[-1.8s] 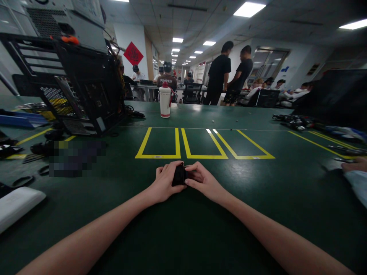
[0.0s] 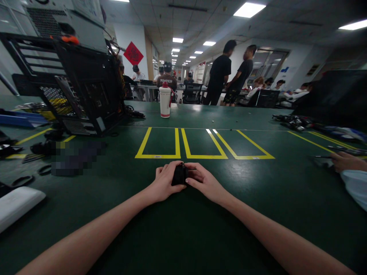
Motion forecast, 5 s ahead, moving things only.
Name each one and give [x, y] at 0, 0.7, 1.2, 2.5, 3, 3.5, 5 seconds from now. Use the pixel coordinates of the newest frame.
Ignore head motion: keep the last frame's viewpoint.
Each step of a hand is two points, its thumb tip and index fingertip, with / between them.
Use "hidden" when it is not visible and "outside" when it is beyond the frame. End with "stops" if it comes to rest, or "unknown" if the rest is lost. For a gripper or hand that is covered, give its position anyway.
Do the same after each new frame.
black cylindrical lens housing: [178, 176] [178, 175] [174, 173] outside outside [72, 245] [183, 178]
small black threaded ring: [185, 174] [188, 176] [194, 177] outside [269, 195] [222, 211] [188, 174]
left hand: [184, 185]/[185, 164] [185, 185]/[185, 164] [180, 183]/[179, 162] outside unknown

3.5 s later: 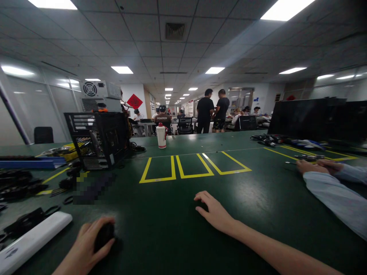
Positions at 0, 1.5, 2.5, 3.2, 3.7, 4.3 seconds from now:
black cylindrical lens housing: [104, 236] [175, 189] stops
small black threaded ring: [201, 205] [178, 185] stops
left hand: [110, 237]/[114, 222] [178, 197]/[178, 179] stops
right hand: [199, 208]/[195, 201] [179, 187]/[177, 183] [179, 187]/[177, 183] [179, 188]/[176, 182] stops

